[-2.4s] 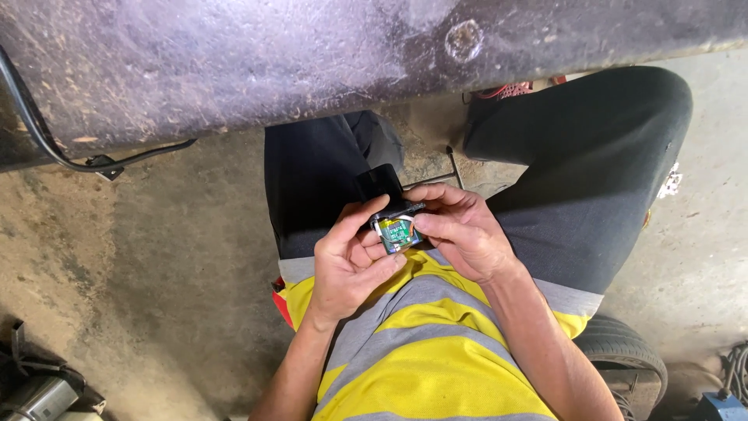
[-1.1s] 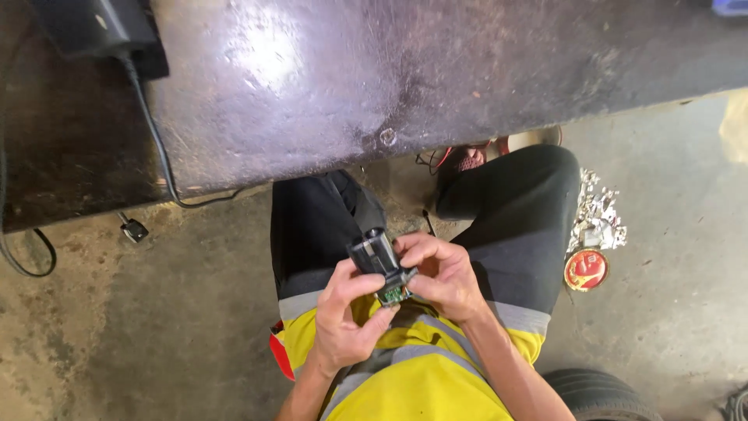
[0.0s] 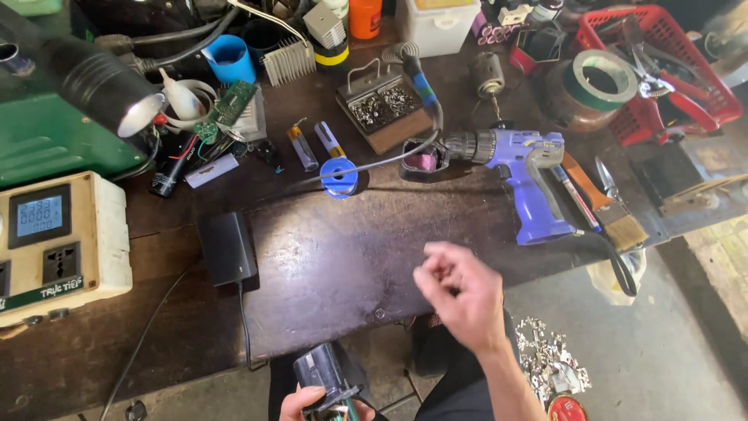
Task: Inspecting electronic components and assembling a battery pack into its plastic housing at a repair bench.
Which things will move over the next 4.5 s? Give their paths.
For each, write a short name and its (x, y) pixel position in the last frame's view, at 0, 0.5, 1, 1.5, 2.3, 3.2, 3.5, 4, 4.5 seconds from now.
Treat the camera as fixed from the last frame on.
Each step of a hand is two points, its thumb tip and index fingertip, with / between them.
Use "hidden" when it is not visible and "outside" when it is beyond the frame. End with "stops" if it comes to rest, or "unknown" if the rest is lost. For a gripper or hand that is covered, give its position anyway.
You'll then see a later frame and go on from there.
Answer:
black battery pack with green circuit board: (327, 380) (346, 398) (340, 414) (361, 414) outside outside (380, 418) (390, 416) (390, 417)
black plastic battery housing with pink padding: (424, 160) (416, 203) (421, 419) outside outside outside (411, 415) outside outside
left hand: (344, 399)/(323, 390) outside/(339, 400) outside/(332, 387) outside/(359, 396) outside/(374, 412) outside/(394, 407) outside/(394, 415) outside outside
right hand: (420, 274)/(425, 252) (423, 220)/(427, 221) outside/(430, 393) outside/(401, 403) outside/(411, 407) outside/(417, 412) outside/(419, 402) outside outside

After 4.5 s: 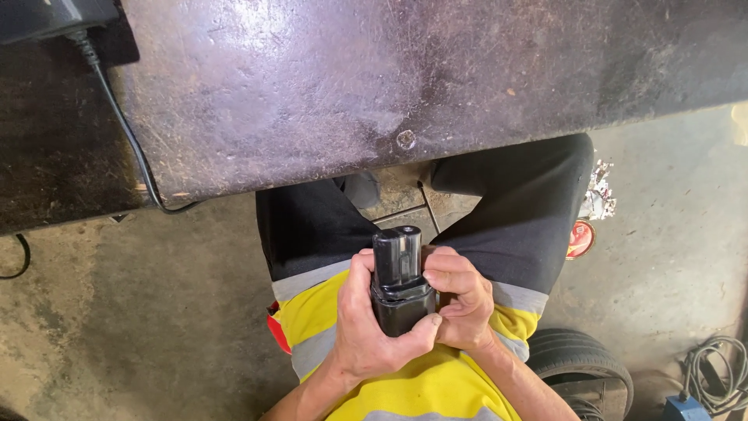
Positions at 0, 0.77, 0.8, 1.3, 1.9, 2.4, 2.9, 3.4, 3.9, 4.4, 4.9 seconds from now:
black battery pack with green circuit board: (399, 262) (393, 264) (393, 264) (407, 288) (426, 299) (417, 292) (419, 288) (441, 301) (451, 298) (577, 320) (554, 65)
black plastic battery housing with pink padding: (404, 310) (391, 312) (392, 312) (375, 316) (390, 300) (384, 298) (390, 287) (404, 279) (415, 273) (491, 236) (491, 19)
left hand: (433, 316)/(393, 274) (428, 306)/(385, 269) (427, 306)/(384, 269) (386, 334)/(404, 280) (426, 335)/(402, 275) (407, 341)/(389, 275) (423, 332)/(391, 254) (424, 318)/(399, 249) (430, 317)/(405, 258) (495, 304)/(446, 187) (488, 96)/(446, 6)
right hand: (413, 308)/(429, 277) (411, 294)/(415, 279) (411, 294)/(415, 280) (477, 302)/(452, 251) (430, 286)/(419, 275) (424, 270)/(414, 272) (431, 270)/(420, 265) (500, 284)/(416, 259) (492, 249)/(412, 239) outside/(524, 172) outside/(541, 2)

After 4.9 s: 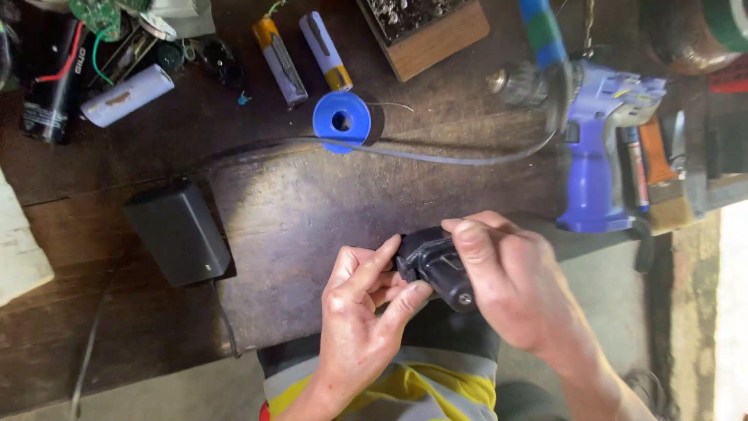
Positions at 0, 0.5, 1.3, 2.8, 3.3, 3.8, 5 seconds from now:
black battery pack with green circuit board: (449, 277) (434, 260) (431, 257) (441, 281) (448, 308) (443, 296) (434, 306)
black plastic battery housing with pink padding: (421, 254) (415, 239) (417, 238) (411, 244) (422, 266) (422, 257) (404, 262)
left hand: (423, 290)/(400, 240) (419, 279)/(399, 240) (413, 256)/(407, 233) (419, 274)/(387, 227) (449, 293)/(406, 241) (444, 278)/(406, 233) (402, 286)/(377, 243)
right hand: (463, 226)/(442, 236) (429, 166)/(438, 248) (444, 175)/(425, 213) (520, 198)/(431, 214) (497, 236)/(428, 233) (489, 230)/(423, 234) (437, 269)/(417, 245)

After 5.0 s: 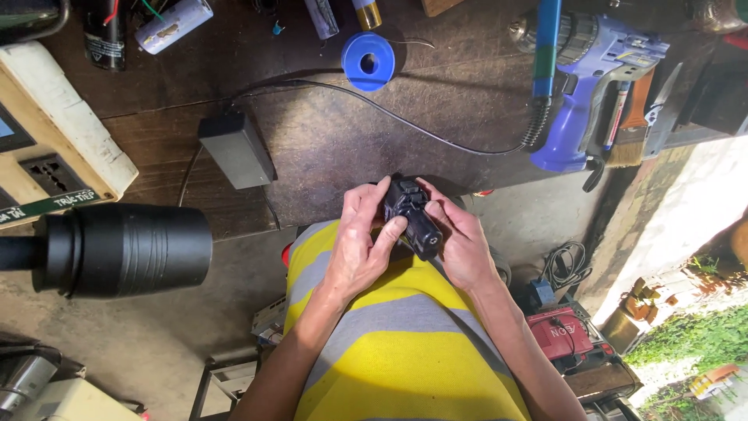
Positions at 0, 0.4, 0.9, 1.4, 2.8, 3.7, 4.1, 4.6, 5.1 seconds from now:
black battery pack with green circuit board: (420, 230) (407, 217) (407, 217) (402, 213) (407, 212) (394, 222) (395, 219) stops
black plastic battery housing with pink padding: (403, 196) (403, 188) (402, 184) (403, 180) (406, 186) (402, 192) (403, 195) (405, 190) (399, 186)
left hand: (400, 218)/(385, 179) (392, 195)/(394, 160) (389, 193)/(395, 162) (393, 188)/(396, 159) (398, 185)/(415, 160) (393, 226)/(382, 166) (421, 221)/(395, 162) (419, 213)/(404, 165) (406, 220)/(377, 173)
right hand: (426, 205)/(415, 181) (419, 193)/(418, 178) (404, 175)/(404, 180) (404, 179)/(413, 180) (420, 198)/(418, 182) (401, 214)/(409, 170) (399, 213)/(410, 172) (404, 207)/(412, 170) (414, 196)/(413, 166)

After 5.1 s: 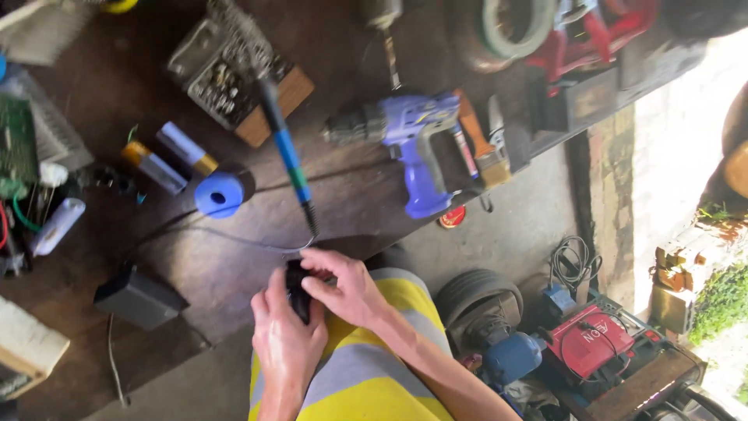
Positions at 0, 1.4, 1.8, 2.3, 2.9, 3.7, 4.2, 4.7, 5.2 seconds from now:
black battery pack with green circuit board: (300, 302) (288, 290) (288, 288) (290, 289) (291, 288) (293, 288) (297, 289) stops
black plastic battery housing with pink padding: (297, 276) (288, 265) stops
folding pocket knife: (497, 130) (375, 277) (320, 280) (312, 276) (305, 268) (305, 267) (302, 272) (299, 269) (293, 266)
left hand: (314, 303)/(278, 270) (303, 279)/(269, 260) (303, 274)/(272, 260) (301, 277)/(274, 260) (304, 274)/(274, 258) (307, 272)/(279, 277) (311, 273)/(284, 274) (310, 273)/(288, 267) (293, 270)/(286, 269)
right hand: (309, 281)/(303, 255) (390, 291)/(376, 259) (330, 290)/(308, 267) (330, 292)/(311, 267) (329, 289)/(309, 268) (334, 293)/(314, 267) (327, 292)/(305, 267) (317, 282)/(303, 260) (316, 285)/(305, 262)

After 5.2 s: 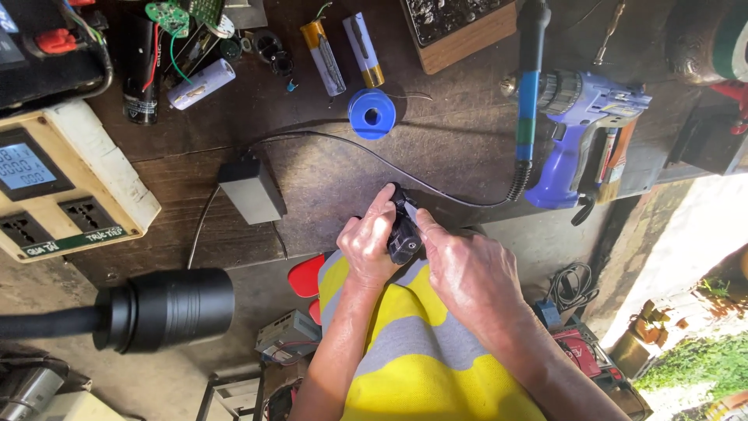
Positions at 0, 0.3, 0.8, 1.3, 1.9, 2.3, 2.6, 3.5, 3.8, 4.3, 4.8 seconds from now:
black battery pack with green circuit board: (403, 237) (401, 240) (401, 237) (402, 237) (400, 237) (399, 235) (395, 232) (409, 232) (409, 229) (399, 232) (378, 241)
black plastic battery housing with pink padding: (400, 205) (399, 207) (401, 208) (402, 204) (400, 206) (407, 208) (402, 206) (415, 200) (414, 195) (406, 205) (398, 268)
folding pocket knife: (413, 214) (410, 213) (410, 224) (409, 212) (408, 212) (465, 241) (459, 230) (441, 229) (439, 227) (444, 224) (523, 188)
left hand: (403, 217)/(395, 213) (400, 214)/(394, 214) (407, 221)/(395, 211) (402, 214)/(393, 216) (411, 215)/(398, 210) (421, 219)/(400, 212) (422, 219)/(394, 212) (429, 213)/(401, 210) (429, 208)/(401, 213) (419, 218)/(396, 210) (408, 278)/(400, 238)
right hand: (434, 242)/(420, 214) (431, 240)/(416, 212) (431, 245)/(417, 220) (431, 247)/(415, 214) (435, 245)/(416, 219) (463, 253)/(446, 225) (446, 252)/(430, 222) (422, 277)/(422, 224) (422, 276)/(415, 220) (435, 251)/(423, 217) (491, 198)/(514, 172)

